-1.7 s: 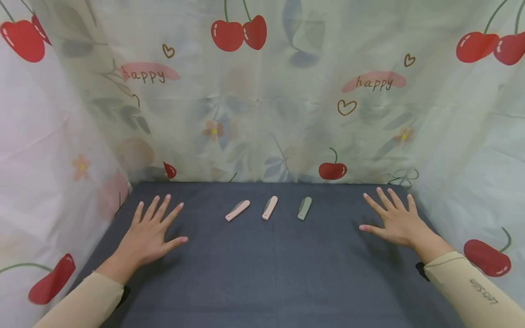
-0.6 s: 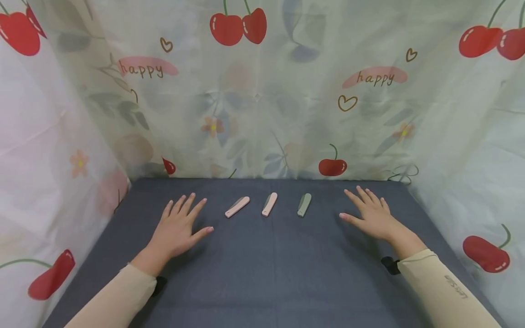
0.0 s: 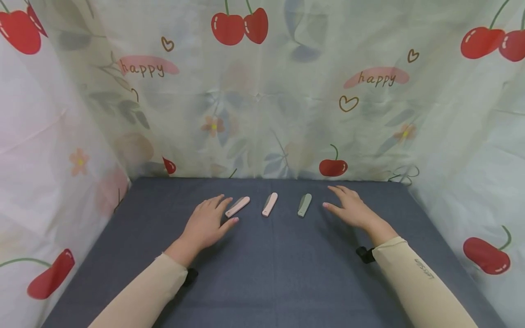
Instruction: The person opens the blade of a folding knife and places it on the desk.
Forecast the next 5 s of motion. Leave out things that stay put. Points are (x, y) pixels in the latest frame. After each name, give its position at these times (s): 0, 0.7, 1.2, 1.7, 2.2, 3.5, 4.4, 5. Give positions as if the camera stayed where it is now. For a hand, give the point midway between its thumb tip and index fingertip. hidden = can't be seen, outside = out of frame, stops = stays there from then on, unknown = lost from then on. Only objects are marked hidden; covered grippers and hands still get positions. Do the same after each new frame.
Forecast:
green folding knife: (304, 205) (304, 205) (304, 205) (303, 207) (302, 211) (296, 227) (293, 239) (297, 233)
left hand: (236, 207) (258, 206) (272, 206) (284, 206) (297, 213) (294, 218) (285, 225) (276, 215)
right hand: (324, 194) (312, 189) (305, 191) (305, 194) (304, 202) (296, 207) (293, 218) (310, 215)

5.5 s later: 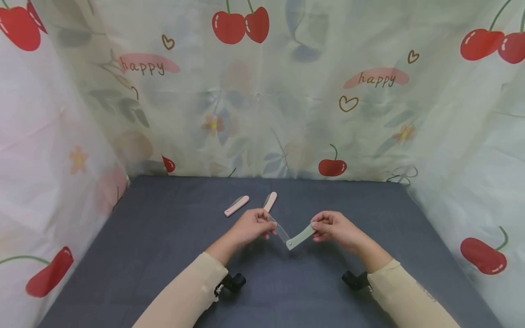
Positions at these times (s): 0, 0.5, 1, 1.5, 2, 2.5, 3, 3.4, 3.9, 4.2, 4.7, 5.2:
green folding knife: (296, 240) (296, 246) (300, 226) (302, 215) (304, 218) (304, 223) (316, 229) (324, 233) stops
left hand: (273, 223) (271, 226) (270, 215) (270, 211) (272, 215) (274, 224) (271, 216) (265, 204) (268, 202) (267, 205) stops
right hand: (309, 223) (309, 231) (317, 217) (319, 211) (321, 216) (322, 220) (332, 222) (338, 226) (341, 229) (342, 228) (329, 220) (304, 213)

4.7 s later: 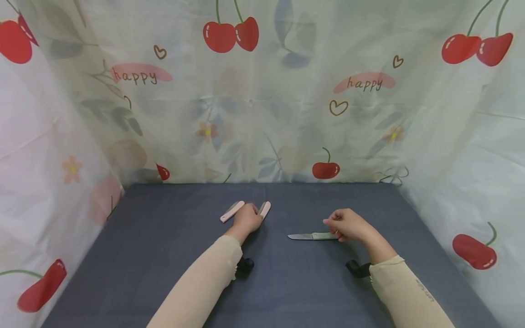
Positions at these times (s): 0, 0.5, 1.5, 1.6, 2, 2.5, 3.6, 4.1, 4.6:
pink folding knife: (264, 210) (261, 210) (273, 222) (272, 224) (269, 236) (274, 233) (273, 237) (271, 237) (270, 218)
left hand: (260, 215) (260, 212) (271, 222) (270, 223) (266, 222) (258, 219) (247, 224) (243, 226) (241, 218)
right hand: (323, 222) (298, 215) (276, 206) (275, 207) (267, 216) (278, 213) (287, 222) (286, 224) (289, 212)

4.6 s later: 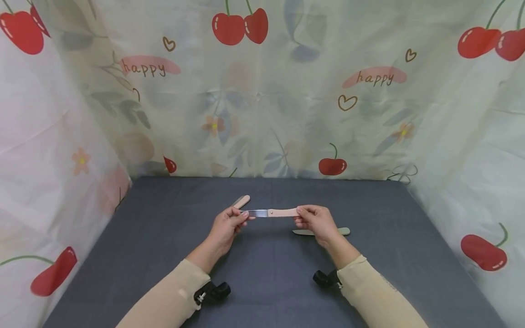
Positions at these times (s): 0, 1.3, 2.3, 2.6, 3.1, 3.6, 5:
pink folding knife: (276, 213) (277, 244) stops
pink folding knife: (240, 202) (240, 202) (241, 203) (241, 203) (244, 204) (255, 207) (268, 226)
left hand: (247, 213) (246, 241) (237, 200) (238, 203) (243, 205) (252, 207) (250, 215)
right hand: (295, 208) (296, 241) (298, 241) (301, 237) (289, 220) (272, 202) (275, 206)

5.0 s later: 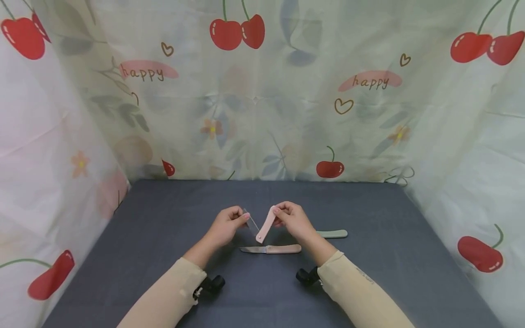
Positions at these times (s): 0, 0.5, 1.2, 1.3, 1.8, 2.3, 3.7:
pink folding knife: (265, 228) (266, 223) (261, 236) (261, 238) (261, 217) (260, 211) (246, 232)
left hand: (248, 217) (240, 215) (237, 221) (236, 222) (233, 211) (232, 209) (220, 233)
right hand: (273, 208) (282, 209) (277, 223) (278, 226) (281, 210) (281, 208) (266, 227)

